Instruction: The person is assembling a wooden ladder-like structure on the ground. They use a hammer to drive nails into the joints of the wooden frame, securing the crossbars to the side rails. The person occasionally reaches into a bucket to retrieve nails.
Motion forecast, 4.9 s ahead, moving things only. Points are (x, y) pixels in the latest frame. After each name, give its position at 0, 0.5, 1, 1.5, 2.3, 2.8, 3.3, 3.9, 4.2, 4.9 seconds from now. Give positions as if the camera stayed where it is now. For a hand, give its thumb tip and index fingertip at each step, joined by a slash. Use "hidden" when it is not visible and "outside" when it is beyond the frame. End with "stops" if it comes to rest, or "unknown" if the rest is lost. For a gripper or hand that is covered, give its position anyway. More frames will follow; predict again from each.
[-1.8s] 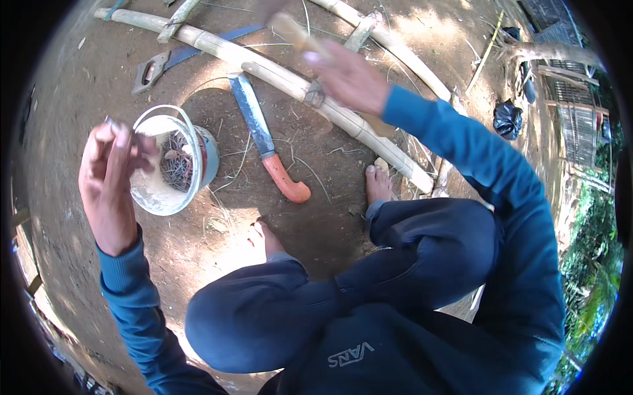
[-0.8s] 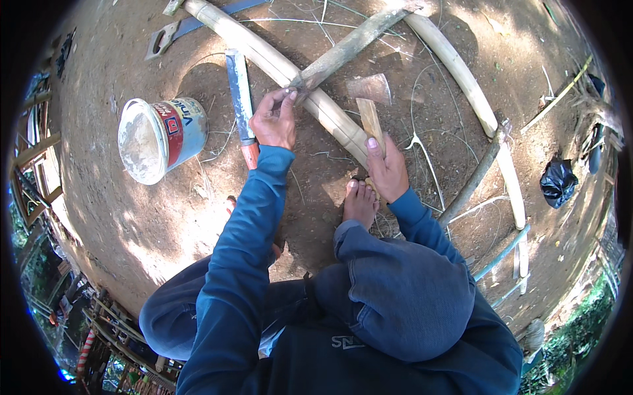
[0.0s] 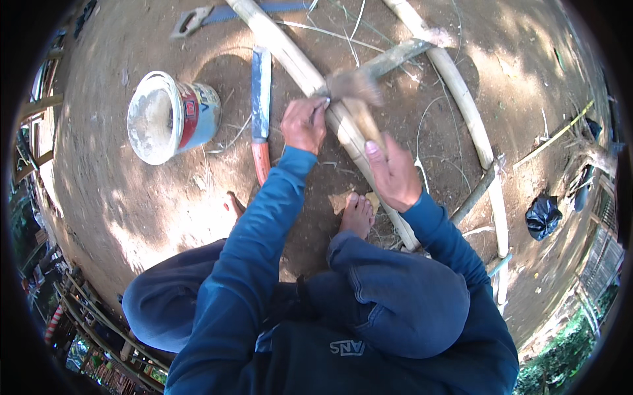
hatchet with wooden handle: (361, 114) (377, 126) (358, 129) (460, 139) (474, 215) (343, 136) (367, 136) (411, 185) (511, 187) (356, 128)
small metal nail: (325, 99) (307, 99) (310, 107) (303, 104) (304, 106) (300, 106) (300, 106) (300, 107) (290, 108) (302, 115)
left hand: (321, 102)/(323, 97) (309, 103)/(306, 97) (306, 109)/(304, 109) (301, 108)/(301, 107) (306, 110)/(303, 109) (303, 116)/(300, 116) (303, 118)/(299, 117) (300, 114)/(297, 113) (294, 116)/(291, 114) (305, 128)/(303, 127)
right hand: (369, 143)/(373, 139) (375, 154)/(378, 156) (363, 157)/(366, 157) (392, 165)/(378, 167) (381, 174)/(366, 173) (351, 162)/(349, 181) (358, 179)/(350, 186) (347, 176)/(348, 183) (383, 172)/(373, 189) (346, 179)/(347, 184)

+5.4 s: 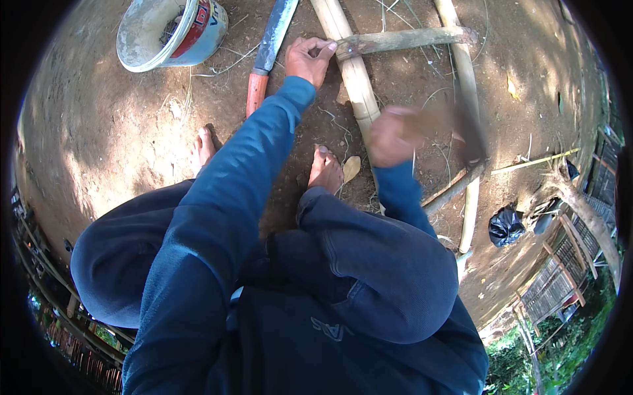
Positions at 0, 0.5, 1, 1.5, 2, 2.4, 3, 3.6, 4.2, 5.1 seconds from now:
hatchet with wooden handle: (440, 126) (367, 89) (347, 67) (381, 116) (392, 88) (415, 101) (468, 90) (501, 66) (508, 105) (521, 46)
small metal nail: hidden hidden hidden hidden hidden hidden hidden (481, 72) (498, 27) (495, 27)
left hand: (331, 49)/(328, 48) (332, 50)/(328, 47) (308, 40)/(302, 40) (127, 31)/(130, 28) (171, 22)/(173, 14) (168, 21)/(170, 9) outside (479, 74)/(482, 73) (499, 27)/(496, 24) (492, 26)/(495, 24)
right hand: (376, 111)/(374, 115) (363, 114)/(362, 121) (336, 106)/(340, 117) (353, 142)/(355, 156) (361, 117)/(360, 130) (390, 110)/(392, 116) (451, 97)/(444, 102) (496, 77)/(491, 78) (499, 101)/(493, 103) (521, 54)/(514, 55)

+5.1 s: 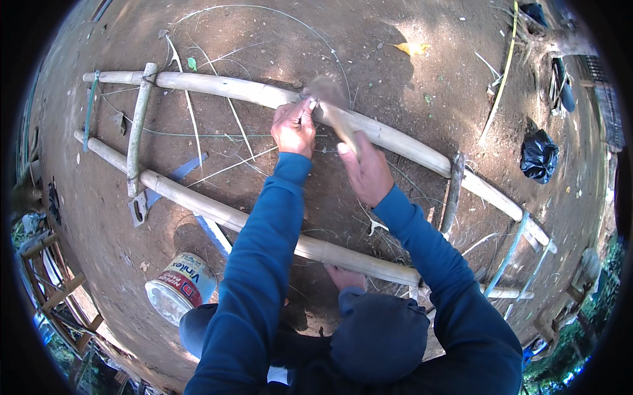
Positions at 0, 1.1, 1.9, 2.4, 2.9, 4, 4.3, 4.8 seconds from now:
hatchet with wooden handle: (336, 118) (355, 115) (361, 111) (373, 121) (357, 110) (360, 115) (339, 134) (340, 116)
left hand: (307, 109)/(306, 101) (309, 107)/(309, 100) (310, 108)/(308, 102) (306, 105)/(305, 101) (309, 104)/(308, 97) (305, 142)/(278, 133) (307, 152)/(286, 152) (300, 151)/(281, 151)
right hand: (341, 148)/(345, 140) (360, 147)/(362, 145) (362, 142)/(363, 148) (375, 149)/(372, 157) (366, 143)/(368, 144) (365, 160)/(364, 155) (349, 162)/(359, 159) (348, 159)/(353, 152)

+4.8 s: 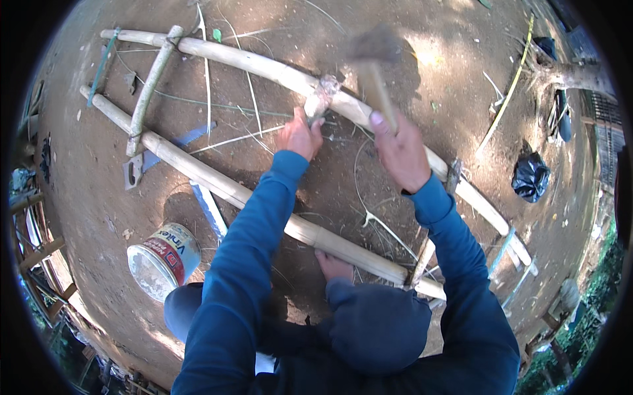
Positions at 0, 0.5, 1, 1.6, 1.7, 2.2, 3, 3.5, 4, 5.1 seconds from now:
hatchet with wooden handle: (376, 84) (523, 131) (365, 101) (389, 125) (388, 140) (381, 170) (375, 187) (368, 203) (379, 205) (379, 205)
left hand: (321, 120)/(302, 118) (318, 122)/(300, 118) (315, 125)/(298, 121) (325, 124)/(305, 120) (328, 122)/(307, 119) (337, 117)/(328, 114) (330, 140)/(299, 132) (297, 203)/(280, 207) (311, 194)/(290, 201) (301, 177)/(286, 187)
right hand: (378, 121)/(379, 120) (408, 128)/(392, 125) (361, 128)/(367, 130) (381, 169)/(384, 173) (386, 180)/(386, 188) (394, 197)/(390, 205) (379, 228)/(386, 228) (363, 251)/(375, 241) (423, 256)/(432, 256) (425, 231)/(426, 236)

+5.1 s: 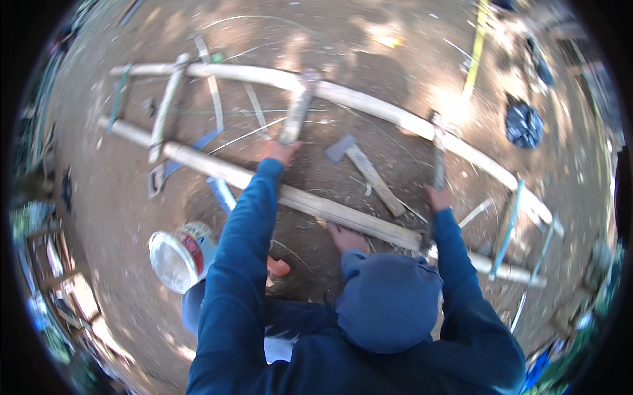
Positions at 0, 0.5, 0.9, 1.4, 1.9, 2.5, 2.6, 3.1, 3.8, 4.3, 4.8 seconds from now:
left hand: (302, 144)/(291, 155) (296, 158)/(288, 171) (293, 179)/(278, 177) (306, 207)/(294, 194) (311, 209)/(296, 194) (308, 154)/(302, 161) (323, 151)/(315, 157) (329, 143)/(321, 151) (323, 143)/(314, 150) (320, 140)/(311, 146) (285, 171)/(274, 185)
right hand: (424, 186)/(428, 194) (427, 200)/(430, 207) (426, 203)/(426, 209) (338, 191)/(348, 195) (341, 194)/(353, 197) (432, 191)/(435, 200) (444, 204)/(443, 212) (449, 198)/(450, 203) (446, 191)/(445, 199) (440, 192)/(440, 202) (422, 215)/(425, 223)

